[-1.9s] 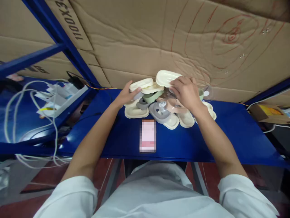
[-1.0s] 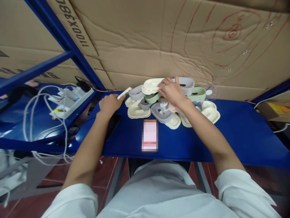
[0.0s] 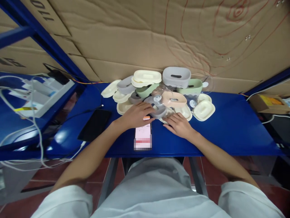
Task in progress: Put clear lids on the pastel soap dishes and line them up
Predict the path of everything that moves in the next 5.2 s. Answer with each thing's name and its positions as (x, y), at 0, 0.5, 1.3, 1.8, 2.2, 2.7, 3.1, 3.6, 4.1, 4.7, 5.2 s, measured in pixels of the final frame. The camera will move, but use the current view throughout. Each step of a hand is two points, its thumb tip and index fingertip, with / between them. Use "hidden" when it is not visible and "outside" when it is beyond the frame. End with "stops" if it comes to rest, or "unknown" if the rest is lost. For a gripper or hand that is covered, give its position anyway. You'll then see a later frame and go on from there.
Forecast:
cream soap dish tray: (169, 116) (171, 129) (171, 136) (171, 136) (171, 136) (170, 137) hidden hidden hidden hidden hidden
pink slotted soap dish: (174, 99) (174, 99) (172, 101) (180, 106) (171, 131) (170, 128) (168, 128) (163, 129) (162, 129) (209, 130) (218, 120)
clear plastic lid: hidden hidden hidden (172, 111) (172, 111) (172, 111) (175, 110) (169, 124) (165, 128) (212, 129) (217, 124)
left hand: (153, 118)/(154, 114) (155, 113)/(157, 114) (156, 114)/(158, 102) (156, 108)/(155, 100) (162, 120)/(164, 114) (163, 140)/(165, 135) (162, 141)/(160, 135) (158, 136)/(166, 124) (158, 135)/(163, 127) (156, 122)/(154, 121) (155, 120)/(153, 119)
right hand: (163, 125)/(162, 119) (178, 143)/(172, 141) (173, 111)/(172, 102) (187, 116)/(188, 108) (174, 142)/(171, 134) (173, 144)/(166, 137) (174, 120)/(175, 102) (179, 133)/(173, 124) (171, 141)/(165, 129) (213, 140)/(218, 129) (201, 97)/(199, 88)

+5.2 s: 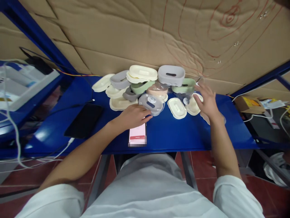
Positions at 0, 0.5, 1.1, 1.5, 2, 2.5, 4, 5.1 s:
clear plastic lid: (208, 121) (213, 115) stops
gray slotted soap dish: (171, 74) (170, 75) (168, 124) (169, 125) (169, 127) (168, 121) (165, 125) (196, 128)
cream soap dish tray: (177, 108) (177, 108) (177, 108) (175, 108) (174, 111) (171, 128) hidden hidden
clear plastic lid: (184, 99) (184, 99) (184, 99) (184, 99) (184, 99) (184, 99) (166, 122) (196, 126)
left hand: (151, 117)/(148, 116) (151, 116)/(149, 116) (150, 116)/(148, 115) (152, 119)/(155, 114) (158, 131)/(160, 132) (162, 130)/(161, 128) (156, 129)/(161, 123) (157, 124)/(155, 123)
right hand: (194, 96)/(193, 87) (174, 83)/(172, 76) (170, 138)/(169, 131) (174, 105)/(171, 104) (177, 119)/(176, 119) (187, 125)/(185, 115) (174, 135)/(170, 124) (196, 137)/(198, 127)

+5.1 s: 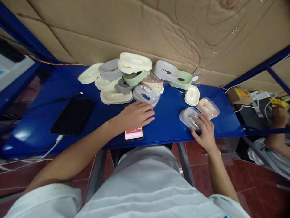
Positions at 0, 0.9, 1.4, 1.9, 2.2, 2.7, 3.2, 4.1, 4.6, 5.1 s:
gray slotted soap dish: (192, 119) (209, 113) stops
clear plastic lid: (193, 117) (210, 111) stops
cream soap dish tray: (192, 95) (178, 105) (173, 112) (166, 120) (163, 123) hidden hidden hidden hidden hidden
gray slotted soap dish: (145, 96) (149, 99) (160, 106) (161, 107) (168, 114) (162, 115) (161, 115) (163, 115) stops
clear plastic lid: (147, 93) (147, 93) (147, 93) (147, 93) (147, 93) (147, 93) (153, 93) (164, 112) stops
left hand: (153, 117)/(152, 115) (145, 106)/(147, 106) (157, 114)/(159, 113) (155, 114)/(159, 112) (159, 119)/(167, 116) (155, 125)/(156, 122) (148, 100)/(151, 95) (155, 122)/(157, 118) (157, 121)/(160, 117) (155, 122)/(158, 118)
right hand: (192, 128)/(194, 118) (179, 116)/(174, 113) (162, 122)/(165, 103) (164, 128)/(172, 104) (170, 127)/(169, 118) (170, 119)/(166, 115) (161, 101)/(156, 93) (171, 125)/(170, 115) stops

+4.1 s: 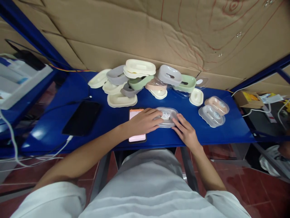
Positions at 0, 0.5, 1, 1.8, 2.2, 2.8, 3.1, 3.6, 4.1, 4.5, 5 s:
gray slotted soap dish: (166, 118) (166, 118) (167, 118) (233, 115) (236, 125) stops
clear plastic lid: (166, 116) (167, 117) (167, 116) (236, 115) (238, 124) stops
green slotted soap dish: (185, 83) (185, 83) (185, 83) (185, 83) (185, 83) (187, 83) (196, 78) (162, 93) (176, 89) (184, 79) (187, 82)
left hand: (158, 125)/(160, 122) (160, 125)/(163, 120) (158, 125)/(161, 121) (153, 110)/(157, 104) (151, 107)/(151, 106) (151, 109)/(150, 108) (152, 110)/(154, 107) (153, 111)/(157, 102) (154, 112)/(159, 103) (153, 112)/(157, 105) (153, 112)/(155, 108)
right hand: (174, 128)/(173, 119) (174, 127)/(173, 118) (174, 128)/(172, 118) (221, 125)/(245, 119) (227, 127)/(246, 128) (190, 89)/(189, 86) (199, 88)/(200, 84) (170, 104)/(168, 99) (184, 95)/(184, 91) (190, 88)/(190, 83) (193, 99)/(194, 99)

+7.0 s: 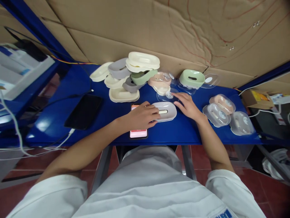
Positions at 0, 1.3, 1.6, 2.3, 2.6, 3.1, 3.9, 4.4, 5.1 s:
cream soap dish tray: (144, 61) (144, 61) (144, 61) (144, 61) (144, 61) (144, 61) (146, 63) (164, 107) hidden
gray slotted soap dish: (164, 111) (160, 108) (163, 108) (231, 103) (234, 102) stops
clear plastic lid: (167, 95) (161, 106) (164, 106) (232, 101) (235, 101) stops
green slotted soap dish: (192, 79) (192, 79) (192, 79) (192, 79) (192, 79) (178, 90) (177, 98) (176, 100) (163, 103)
left hand: (157, 120)/(158, 119) (154, 114)/(156, 110) (156, 115)/(159, 111) (154, 107)/(154, 106) (154, 107)/(153, 106) (156, 108)/(163, 100) (141, 68)/(141, 65) (158, 114)/(160, 112) (155, 112)/(158, 110)
right hand: (174, 103)/(170, 95) (166, 118)/(159, 109) (167, 119)/(165, 102) (228, 108)/(242, 98) (197, 91)/(200, 78) (180, 98)/(180, 96) (178, 106)/(175, 102) (177, 106)/(175, 102) (165, 114)/(160, 111)

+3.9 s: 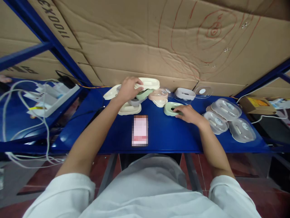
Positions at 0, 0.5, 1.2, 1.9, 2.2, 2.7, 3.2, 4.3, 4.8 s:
cream soap dish tray: (146, 83) (162, 117) hidden hidden hidden hidden hidden hidden hidden
green slotted soap dish: (174, 109) (173, 110) (161, 114) (162, 115) (162, 116) (163, 118) (161, 118) (218, 118) (220, 119)
clear plastic lid: hidden hidden hidden (164, 96) (167, 93) (165, 110) (162, 115) (220, 117) (221, 117)
left hand: (142, 87)/(142, 85) (157, 123)/(159, 121) (155, 122)/(157, 120) (155, 121)/(158, 121) (156, 123)/(158, 120) (157, 124)/(161, 109) (156, 124)/(160, 110) (158, 124)/(160, 120) (157, 122)/(158, 120)
right hand: (176, 115)/(172, 113) (174, 115)/(172, 112) (163, 123)/(159, 121) (165, 104)/(167, 92) (170, 97)/(168, 92) (175, 118)/(172, 111) (167, 125)/(161, 120) (219, 129)/(225, 118) (187, 105)/(187, 96)

